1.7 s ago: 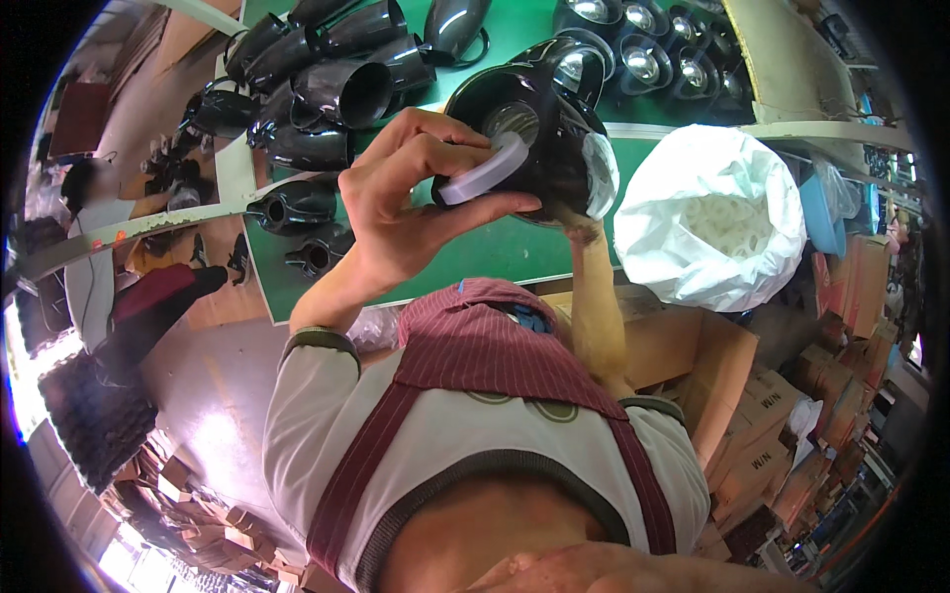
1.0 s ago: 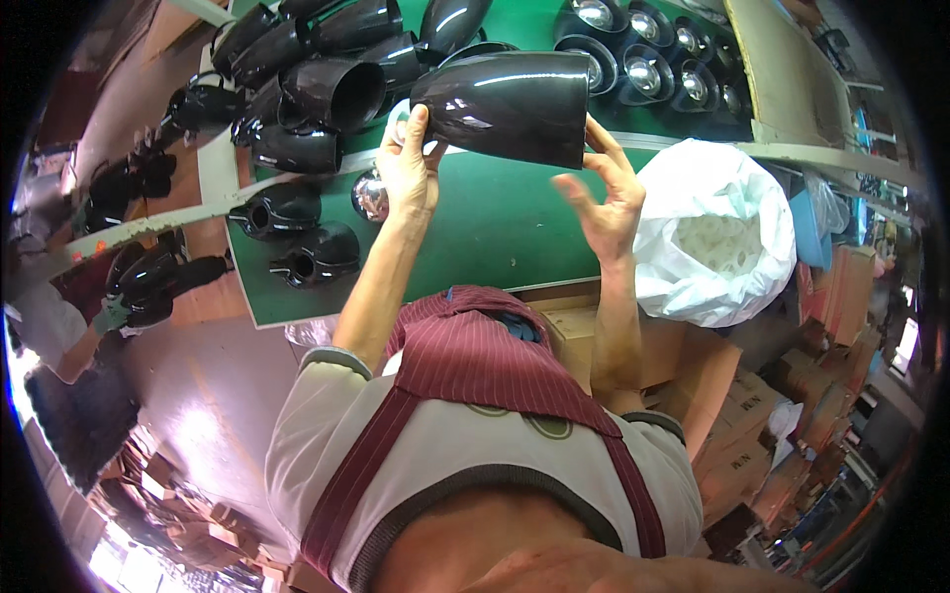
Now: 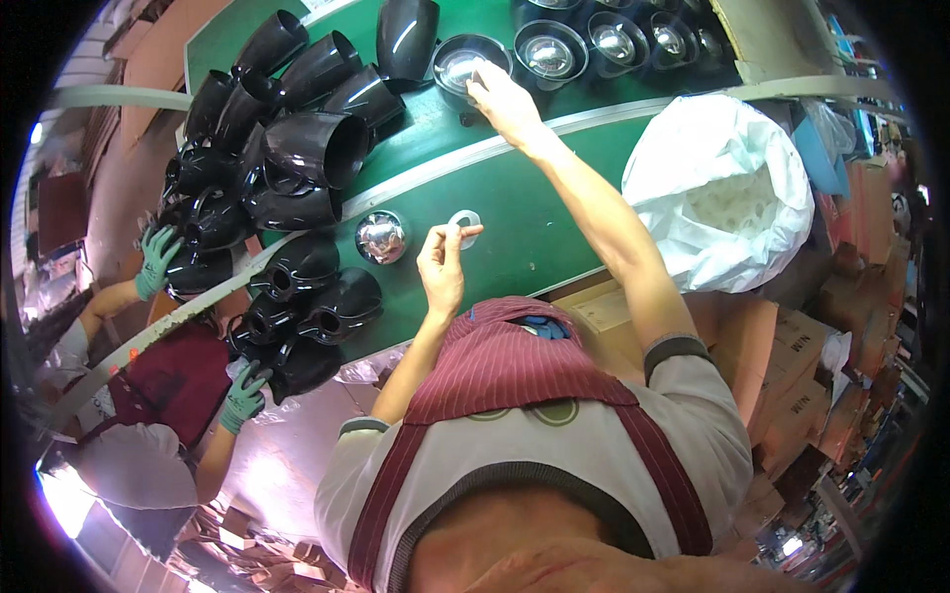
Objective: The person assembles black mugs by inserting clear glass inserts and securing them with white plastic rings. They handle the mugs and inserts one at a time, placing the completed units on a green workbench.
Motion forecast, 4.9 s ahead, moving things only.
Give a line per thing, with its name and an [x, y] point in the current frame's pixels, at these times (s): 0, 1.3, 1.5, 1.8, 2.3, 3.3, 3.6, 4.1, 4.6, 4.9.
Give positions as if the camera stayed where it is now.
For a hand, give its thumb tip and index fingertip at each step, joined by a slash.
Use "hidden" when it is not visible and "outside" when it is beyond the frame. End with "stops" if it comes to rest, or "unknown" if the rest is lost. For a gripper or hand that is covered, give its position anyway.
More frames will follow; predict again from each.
black plastic jug: [407, 39] hidden hidden hidden hidden [414, 14] [479, 13] [620, 229] [618, 301] [619, 302]
silvery glass insert: hidden [610, 416] [637, 418] [685, 421] [650, 367] [611, 179] [630, 146] [622, 194] [606, 268] [613, 273]
white plastic ring: [465, 228] [565, 303] [570, 312] [592, 313] [611, 328] [577, 144] [596, 108] hidden hidden hidden
left hand: [454, 227]/[466, 231] [566, 297]/[563, 292] [567, 311]/[566, 302] [587, 314]/[591, 303] [595, 346]/[606, 323] [438, 42]/[373, 14] [413, 47]/outside [610, 282]/[708, 232] [578, 366]/[673, 280] [581, 375]/[685, 312]
right hand: [475, 99]/[469, 86] [593, 418]/[619, 415] [587, 413]/[615, 404] [668, 429]/[686, 420] [650, 396]/[676, 336] [670, 200]/[630, 175] [686, 169]/[642, 144] [639, 221]/[607, 186] [654, 271]/[616, 240] [634, 246]/[599, 218]

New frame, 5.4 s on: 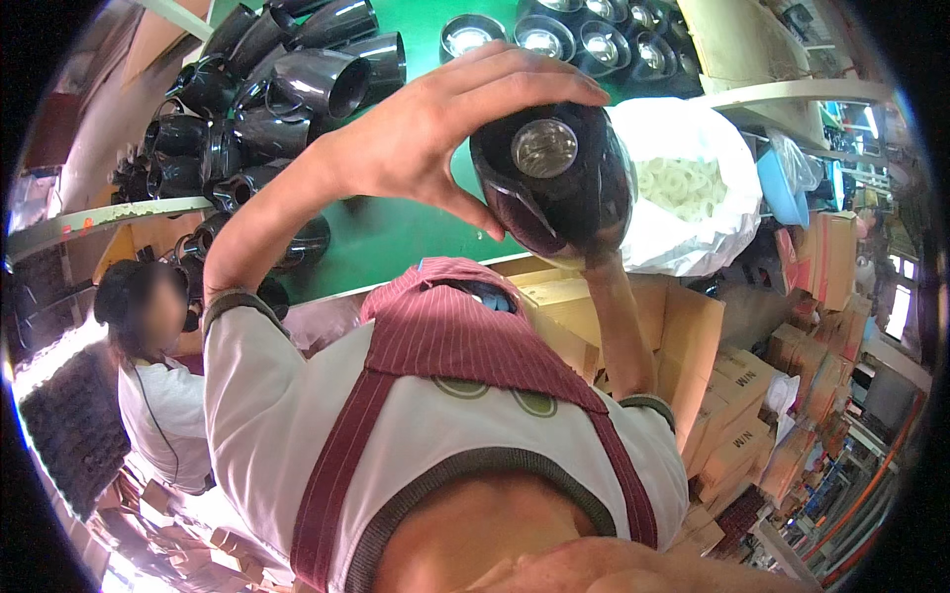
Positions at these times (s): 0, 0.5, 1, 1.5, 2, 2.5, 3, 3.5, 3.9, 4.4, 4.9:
black plastic jug: [552, 175] [488, 16] outside outside stops
silvery glass insert: [545, 150] [504, 36] outside outside stops
silvery glass insert: hidden hidden hidden hidden [579, 420] [559, 427] [644, 386] [587, 324] [580, 258] [520, 200] [443, 125]
bunch of white plastic rings: hidden hidden hidden hidden hidden hidden [644, 249] [527, 256] [450, 228] [402, 212] [337, 127]
left hand: [500, 216]/[590, 92] [467, 51]/[419, 11] [401, 159]/[402, 145] [540, 158]/[550, 145] [616, 143]/[615, 135] [635, 149]/[639, 141] [649, 249]/[664, 241] [540, 244]/[549, 212] [470, 220]/[489, 191] [412, 170]/[438, 136] [334, 107]/[338, 96]
right hand: [599, 180]/[573, 154] [527, 57]/[550, 32] [485, 13]/outside [651, 190]/[657, 193] [570, 422]/[568, 430] [548, 424]/[573, 423] [644, 420]/[659, 401] [621, 361]/[636, 305] [616, 307]/[620, 261] [516, 271]/[615, 194] [473, 127]/[468, 122]

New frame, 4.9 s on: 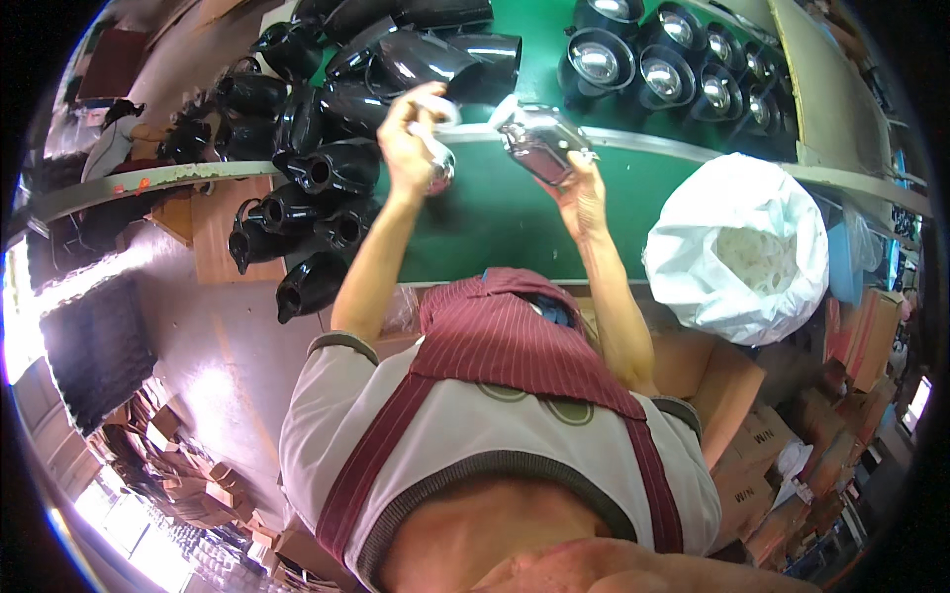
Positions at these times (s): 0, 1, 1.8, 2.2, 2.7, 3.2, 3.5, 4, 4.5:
black plastic jug: [426, 62] [560, 168] outside outside outside stops
silvery glass insert: [543, 142] [550, 156] [545, 11] outside outside stops
silvery glass insert: hidden hidden hidden hidden hidden [593, 475] [572, 465] [585, 466] [664, 416]
bunch of white plastic rings: [433, 126] [475, 211] [485, 29] [477, 105] [521, 268] [560, 299] [581, 301] [583, 331] [633, 379]
left hand: [433, 104]/[439, 93] [503, 218]/[525, 162] outside [488, 83]/[484, 72] [534, 262]/[538, 257] [564, 299]/[568, 294] [582, 303]/[587, 291] [586, 331]/[595, 320] [657, 384]/[665, 372]
right hand: [574, 154]/[568, 144] [591, 228]/[575, 189] [586, 34]/[613, 11] outside [559, 32]/[569, 16] [628, 465]/[624, 470] [565, 459]/[573, 463] [569, 466]/[587, 468] [666, 438]/[677, 404]

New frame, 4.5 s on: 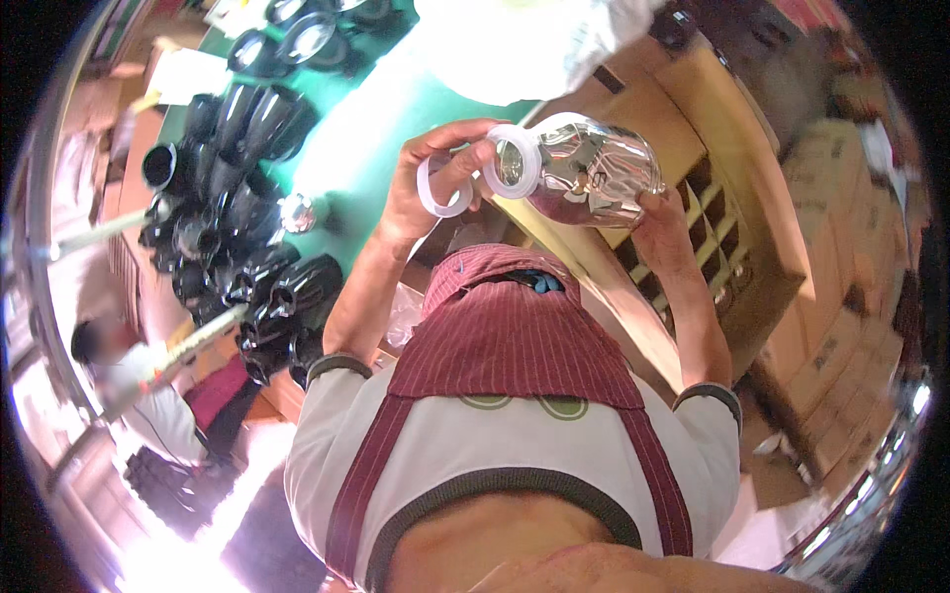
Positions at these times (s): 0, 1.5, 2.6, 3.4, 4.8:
black plastic jug: [278, 125] [293, 117] [329, 120] [331, 106] [260, 104]
silvery glass insert: [585, 172] [330, 90] [294, 122] [300, 108] hidden
bunch of white plastic rings: [468, 175] hidden [244, 203] [243, 190] [290, 160]
left hand: [491, 152]/[504, 135] [270, 129]/[281, 145] [266, 184]/[241, 143] [263, 173]/[236, 131] [262, 145]/[275, 142]
right hand: [640, 194]/[628, 154] [357, 77]/[359, 80] [414, 111]/[388, 110] [419, 108]/[403, 98] [284, 104]/[274, 85]

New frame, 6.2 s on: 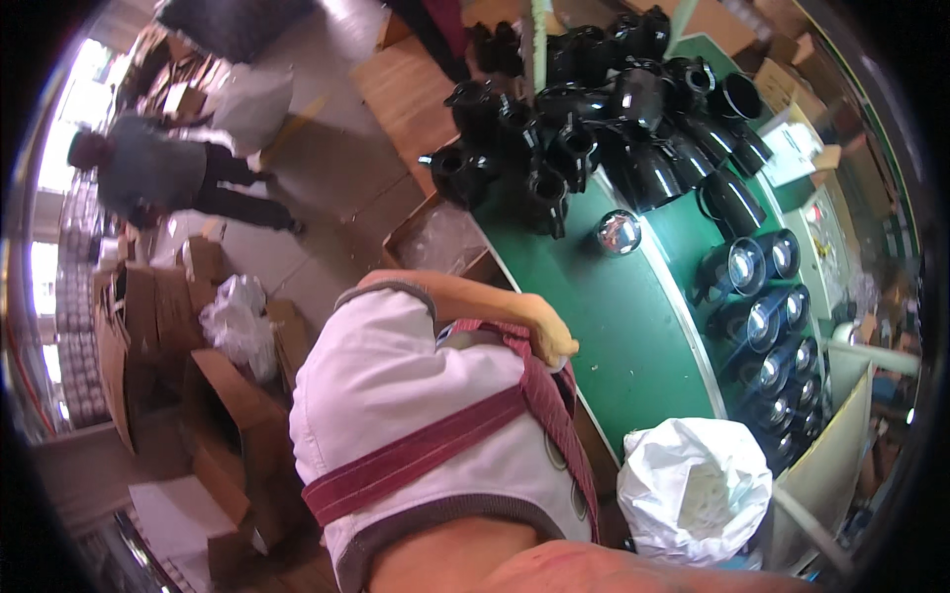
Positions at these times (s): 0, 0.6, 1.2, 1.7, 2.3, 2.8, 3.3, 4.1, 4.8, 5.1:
black plastic jug: [646, 172] [646, 172] [646, 172] [646, 172] [646, 172] [646, 172] [646, 172] [646, 172] [647, 180] [674, 198]
silvery glass insert: hidden hidden hidden [410, 492] [403, 482] [566, 499] [628, 423] [650, 366] [660, 349] [674, 335]
bunch of white plastic rings: hidden [546, 392] [521, 404] [512, 381] [538, 405] [597, 476] [632, 370] [658, 335] [673, 314] [684, 298]
left hand: [551, 365]/[556, 357] [549, 399]/[558, 392] [526, 414]/[537, 406] [520, 389]/[522, 383] [539, 406]/[548, 400] [614, 464]/[613, 469] [644, 368]/[648, 365] [672, 313]/[684, 320] [641, 192]/[678, 187] [653, 213]/[701, 196]
right hand: [692, 494]/[695, 495] [683, 508]/[690, 507] [578, 500]/[591, 498] [435, 493]/[429, 494] [401, 470]/[407, 482] [541, 528]/[552, 516] [628, 471]/[633, 441] [648, 392]/[660, 376] [664, 385]/[656, 368] [680, 370]/[672, 351]

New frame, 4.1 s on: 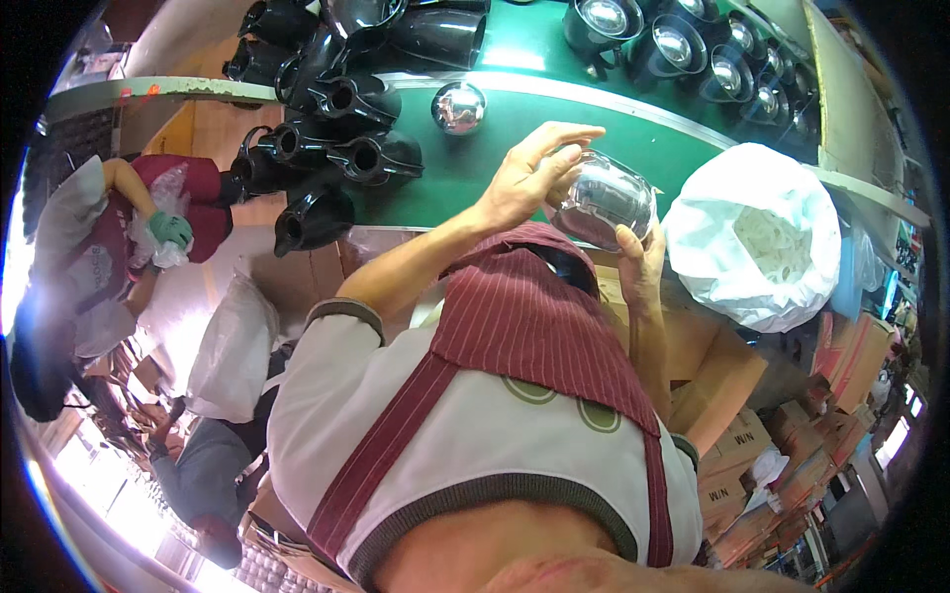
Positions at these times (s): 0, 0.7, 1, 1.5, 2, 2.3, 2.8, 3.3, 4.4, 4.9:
black plastic jug: [438, 37] [434, 33] [467, 22] [587, 99] [620, 224] [621, 250] [644, 173] [541, 2] hidden hidden
silvery glass insert: [601, 202] [603, 154] [600, 131] [604, 159] [608, 202] [617, 230] [634, 134] outside hidden hidden
bunch of white plastic rings: [583, 156] [580, 113] [573, 91] hidden hidden hidden hidden hidden hidden hidden
left hand: [566, 142]/[588, 128] [443, 46]/[464, 7] [468, 52]/outside [632, 181]/[690, 180] [610, 305]/[699, 192] [598, 324]/[717, 252] [630, 220]/[693, 85] [460, 25]/[441, 7] [615, 171]/[615, 171] [619, 212]/[614, 210]
right hand: [624, 227]/[624, 186] [639, 182]/[618, 170] [639, 156]/[615, 144] [656, 187]/[628, 151] [659, 255]/[638, 213] [652, 256]/[635, 216] [674, 230]/[668, 190] [551, 51]/[555, 30] [655, 442]/[647, 443] [527, 419]/[529, 423]

